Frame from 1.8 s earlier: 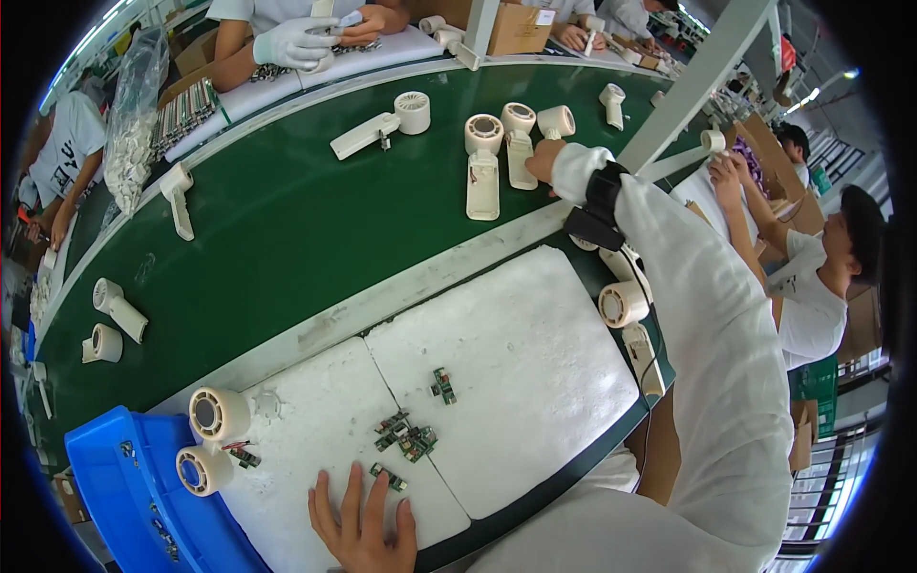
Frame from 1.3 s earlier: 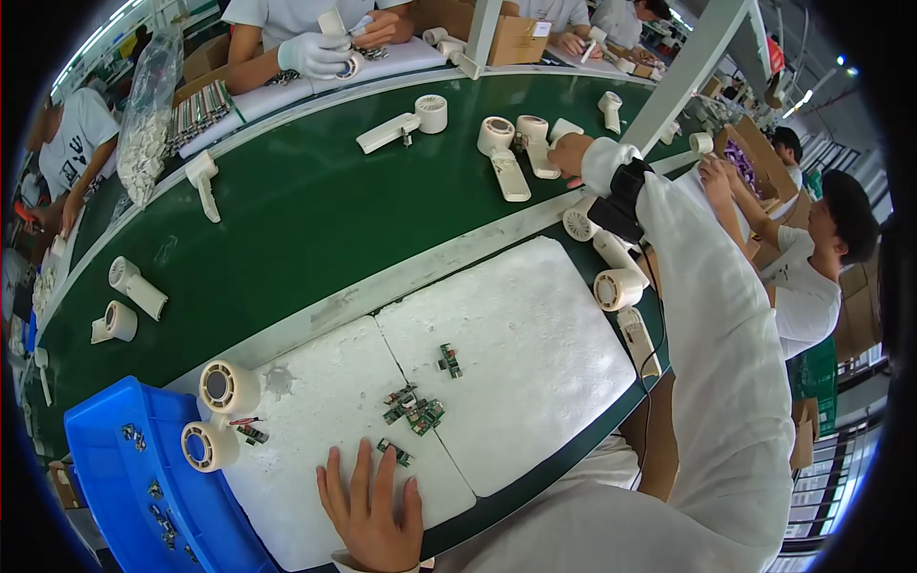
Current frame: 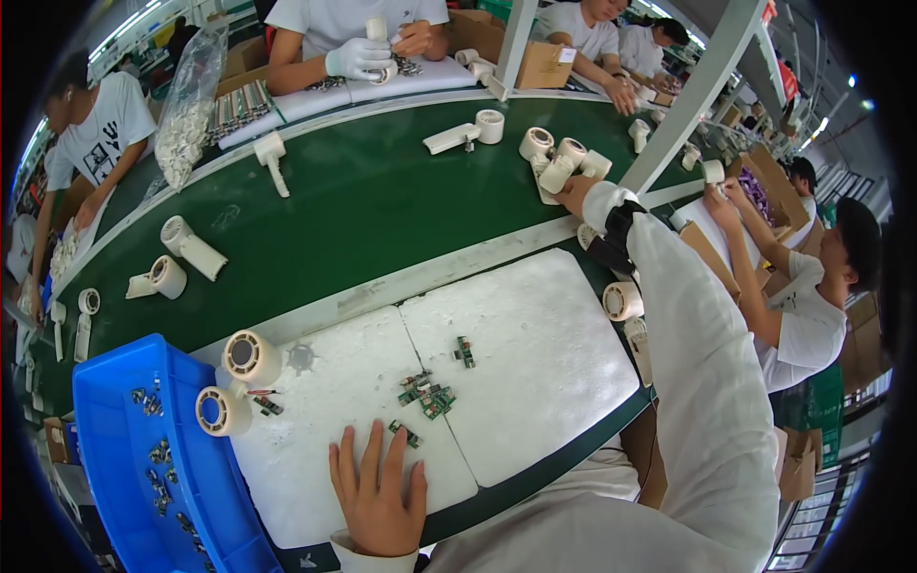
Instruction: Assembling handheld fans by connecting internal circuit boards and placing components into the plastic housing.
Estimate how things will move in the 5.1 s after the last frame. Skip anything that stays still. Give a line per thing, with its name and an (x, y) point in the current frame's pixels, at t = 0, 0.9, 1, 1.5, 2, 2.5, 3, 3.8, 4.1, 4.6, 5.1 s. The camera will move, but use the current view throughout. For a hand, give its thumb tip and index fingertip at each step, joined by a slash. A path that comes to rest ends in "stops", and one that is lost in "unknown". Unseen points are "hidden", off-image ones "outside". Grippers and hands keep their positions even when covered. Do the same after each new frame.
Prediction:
cream fan housing: (540, 159) (550, 223) (539, 243) (514, 272) (509, 264) (534, 258) (589, 302) stops
cream fan housing: (562, 165) (575, 212) (562, 219) (546, 244) (551, 246) (543, 217) (608, 278) stops
cream fan housing: (192, 246) (192, 246) (192, 246) (192, 246) (192, 246) (192, 246) (192, 246) (279, 214) (334, 345) (587, 394) (588, 409)
small green circuit board: (405, 434) (405, 434) (405, 434) (405, 434) (405, 434) (405, 434) (405, 434) hidden hidden (427, 472) (553, 461)
right hand: (551, 198)/(561, 196) (584, 233)/(600, 242) (583, 269)/(596, 269) (565, 300)/(564, 268) (553, 300)/(573, 285) (534, 291)/(560, 265) (598, 305)/(608, 265) (328, 202)/(335, 170) (486, 231)/(463, 230) (597, 420)/(589, 411) (545, 426)/(532, 411)

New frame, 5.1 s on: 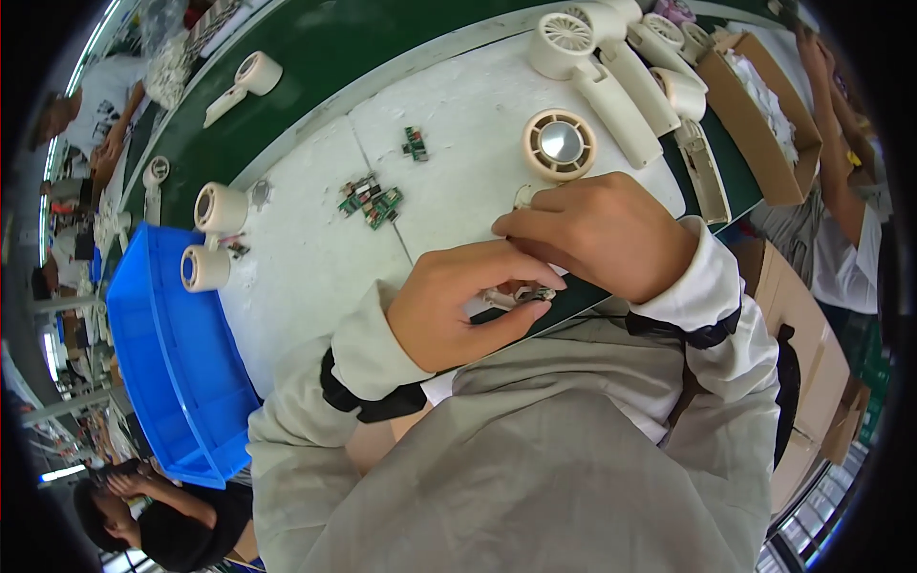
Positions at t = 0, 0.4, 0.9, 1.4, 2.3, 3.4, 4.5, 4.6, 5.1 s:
cream fan housing: (545, 193) (545, 168) (541, 181) (541, 176) (556, 179) (535, 212) (528, 210) (529, 211) (509, 193)
small green circuit board: (532, 294) (534, 290) (487, 210) (489, 206) (516, 222) (524, 232) (527, 252) (528, 254) (519, 221)
left hand: (532, 309)/(556, 283) (524, 312)/(550, 283) (489, 233)/(497, 191) (483, 228)/(494, 184) (497, 242)/(511, 204) (504, 252)/(523, 215) (507, 263)/(532, 241) (506, 266)/(530, 241) (501, 242)/(519, 210)
right hand: (540, 245)/(514, 219) (528, 222)/(515, 199) (531, 223)/(523, 204) (524, 219)/(523, 201) (542, 226)/(536, 212) (557, 244)/(549, 236) (549, 264)/(546, 243) (547, 267)/(544, 247) (546, 246)/(542, 223)

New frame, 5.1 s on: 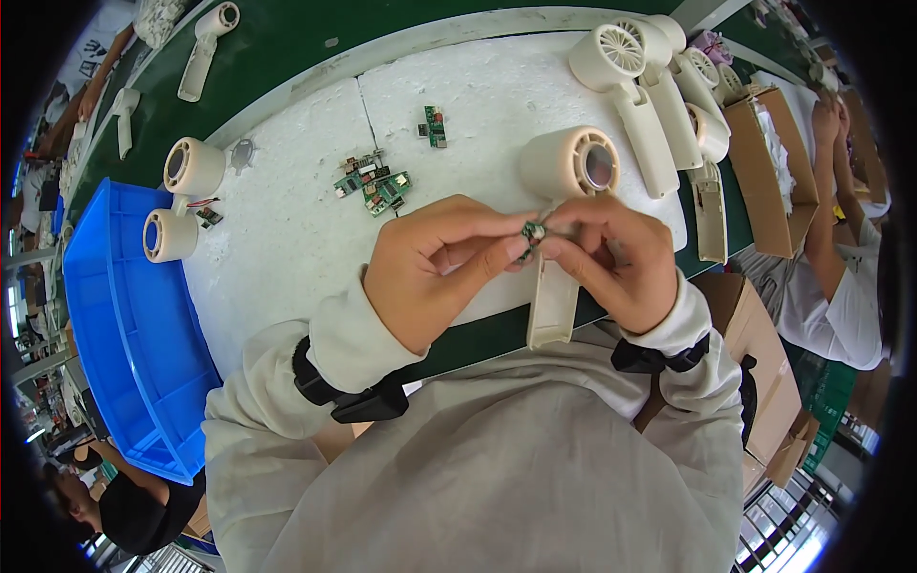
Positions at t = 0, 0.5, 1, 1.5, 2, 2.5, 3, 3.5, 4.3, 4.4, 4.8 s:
cream fan housing: (562, 226) (555, 213) (552, 213) (552, 213) (545, 213) (523, 221) (511, 214) (440, 13) outside stops
cream fan housing: (206, 47) (206, 47) (206, 47) (206, 47) (206, 47) (206, 47) (206, 47) (206, 47) (476, 4) (509, 36) (632, 216)
small green circuit board: (532, 235) (512, 221) (514, 221) (515, 223) (538, 232) (539, 246) (587, 235) hidden hidden hidden hidden
left hand: (511, 254)/(533, 223) (501, 229)/(514, 197) (503, 227)/(515, 199) (505, 232)/(519, 203) (501, 247)/(530, 219) (493, 267)/(527, 229) (509, 256)/(559, 195) outside (368, 28)/(372, 65) (400, 67)/(394, 107) (511, 226)/(488, 217)
right hand: (553, 263)/(554, 240) (551, 262)/(533, 250) (550, 242)/(551, 220) (550, 239)/(554, 223) (561, 244)/(558, 225) (541, 266)/(541, 251) (550, 250)/(555, 237) (599, 183)/(596, 178) (565, 213)/(565, 177) (569, 214)/(569, 170) (560, 215)/(554, 179)

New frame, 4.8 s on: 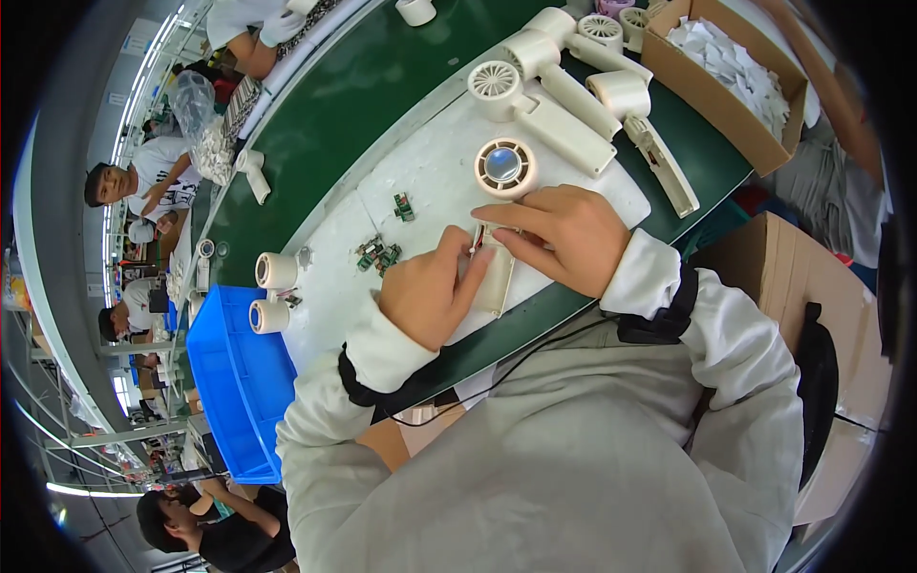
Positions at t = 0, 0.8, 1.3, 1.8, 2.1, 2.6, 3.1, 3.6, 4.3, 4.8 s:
cream fan housing: (497, 222) (526, 252) (532, 252) (527, 234) (511, 235) (501, 239) (505, 238) (501, 243) (501, 249) (498, 236)
small green circuit board: (403, 208) (403, 208) (400, 213) (483, 264) (489, 258) (493, 269) (497, 258) (505, 267) (507, 283) (503, 262)
left hand: (480, 261)/(465, 259) (505, 289)/(478, 289) (404, 216)/(391, 202) (475, 265)/(479, 239) (488, 274)/(493, 243) (501, 281)/(496, 245) (491, 274)/(498, 234) (488, 284)/(500, 253) (491, 297)/(504, 269) (489, 276)/(501, 250)
right hand: (506, 239)/(485, 214) (520, 286)/(522, 267) (526, 284)/(527, 274) (527, 272)/(518, 256) (528, 271)/(515, 254) (531, 274)/(517, 256) (534, 265)/(527, 245) (532, 270)/(523, 253) (533, 281)/(525, 266) (538, 270)/(520, 253)

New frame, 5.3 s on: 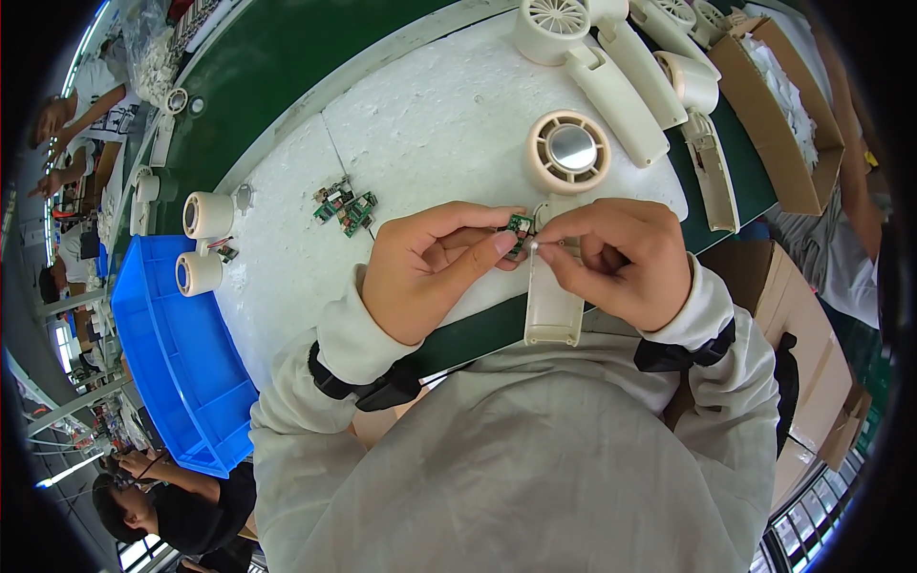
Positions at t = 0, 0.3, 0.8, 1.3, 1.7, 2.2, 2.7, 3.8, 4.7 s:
cream fan housing: (562, 219) (560, 216) (562, 218) (568, 221) (578, 219) (589, 219) (583, 224) (581, 213) (579, 213)
small green circuit board: (517, 232) (525, 231) (532, 235) (535, 239) (550, 229) (560, 220) (555, 223) (549, 220) (549, 218)
left hand: (503, 248)/(515, 219) (501, 251)/(521, 217) (501, 253)/(528, 221) (511, 261)/(534, 228) (514, 260)/(536, 227) (508, 247)/(530, 212) stops
right hand: (558, 256)/(549, 236) (561, 243)/(558, 219) (570, 237)/(560, 223) (572, 249)/(564, 232) (570, 247)/(569, 232) (563, 236)/(567, 229) (566, 266)/(555, 248) (562, 247)/(562, 229) (560, 247)/(558, 232)

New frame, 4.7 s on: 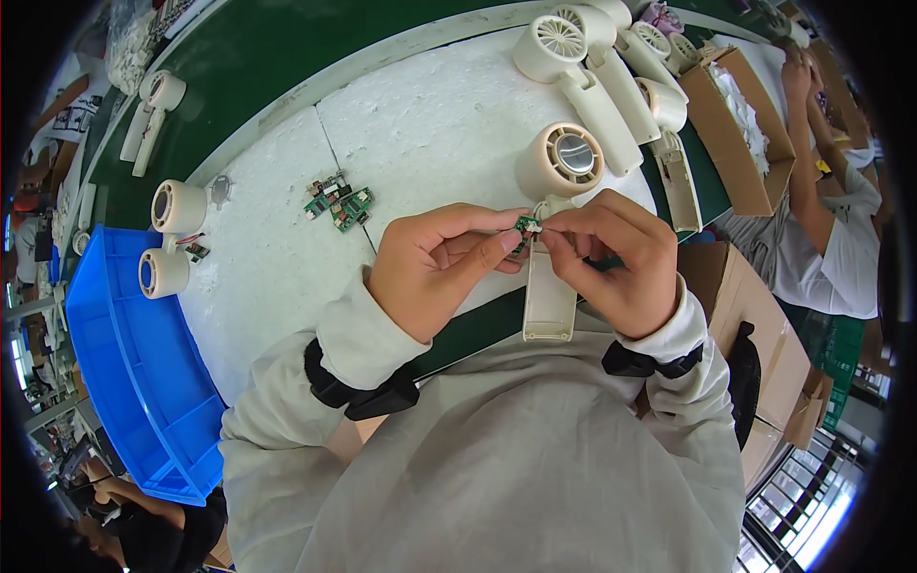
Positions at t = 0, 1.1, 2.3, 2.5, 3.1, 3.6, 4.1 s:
cream fan housing: (555, 223) (549, 229) (417, 21) (357, 14) stops
cream fan housing: (156, 119) (156, 119) (156, 119) (156, 119) (156, 119) (156, 119) (199, 53)
small green circuit board: (526, 228) (526, 229) outside outside stops
small green circuit board: hidden hidden hidden hidden (299, 216) (306, 188) (322, 164)
left hand: (507, 245)/(523, 217) (495, 251)/(522, 217) (355, 235)/(342, 191) (343, 221)/(323, 176) (304, 230)/(293, 202) (306, 206)/(291, 190) (318, 178)/(312, 147)
right hand: (556, 246)/(555, 232) (543, 247)/(553, 243) (449, 2)/outside (350, 45)/(328, 16) (404, 66)/(397, 52) (284, 34)/outside (266, 28)/outside

